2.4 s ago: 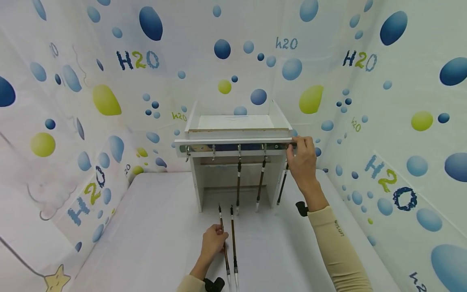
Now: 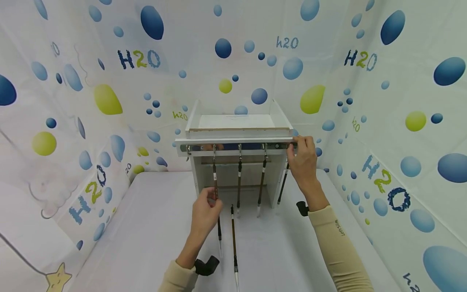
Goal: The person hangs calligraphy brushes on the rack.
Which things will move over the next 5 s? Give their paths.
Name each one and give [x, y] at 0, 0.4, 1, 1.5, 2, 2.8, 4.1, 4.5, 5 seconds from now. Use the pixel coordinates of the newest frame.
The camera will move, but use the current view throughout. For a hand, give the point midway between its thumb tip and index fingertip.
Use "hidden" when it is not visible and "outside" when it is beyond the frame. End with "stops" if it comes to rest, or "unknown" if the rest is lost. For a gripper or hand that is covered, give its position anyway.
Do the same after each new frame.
brown calligraphy brush with white tip: [217, 206] [217, 203] [216, 203] [215, 203] [216, 201] [215, 189] stops
left hand: [212, 195] [211, 192] [210, 191] [210, 190] [211, 192] [212, 188] [212, 185] [209, 182] [214, 195]

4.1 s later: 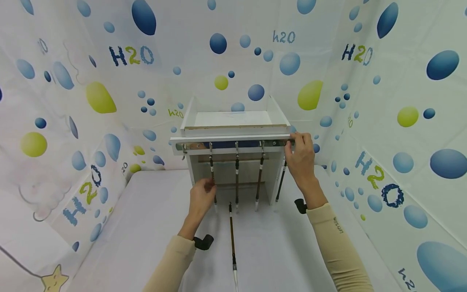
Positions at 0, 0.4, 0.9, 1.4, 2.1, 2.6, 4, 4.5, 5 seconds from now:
left hand: [209, 184] [206, 181] [211, 194] [221, 216] [227, 236] [228, 237] [227, 239] [225, 236] [223, 231]

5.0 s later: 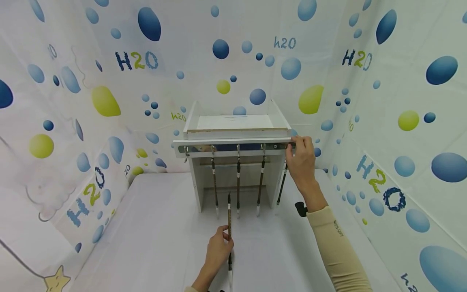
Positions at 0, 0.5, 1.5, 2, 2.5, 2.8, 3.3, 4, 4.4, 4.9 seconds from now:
brown calligraphy brush with white tip: [230, 238] [230, 235] [227, 227] [220, 223] [210, 218] [204, 214] [199, 210] stops
left hand: [224, 234] [224, 230] [222, 224] [215, 220] [205, 215] [200, 212] [195, 209] [192, 208] stops

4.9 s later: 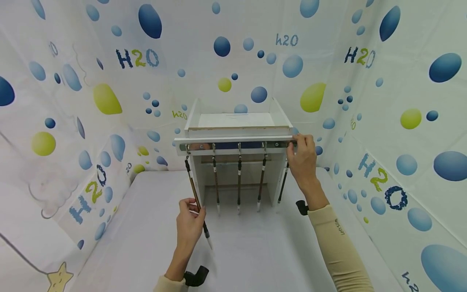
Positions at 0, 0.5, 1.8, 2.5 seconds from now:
brown calligraphy brush with white tip: [198, 205] [196, 206] [193, 196] [193, 194]

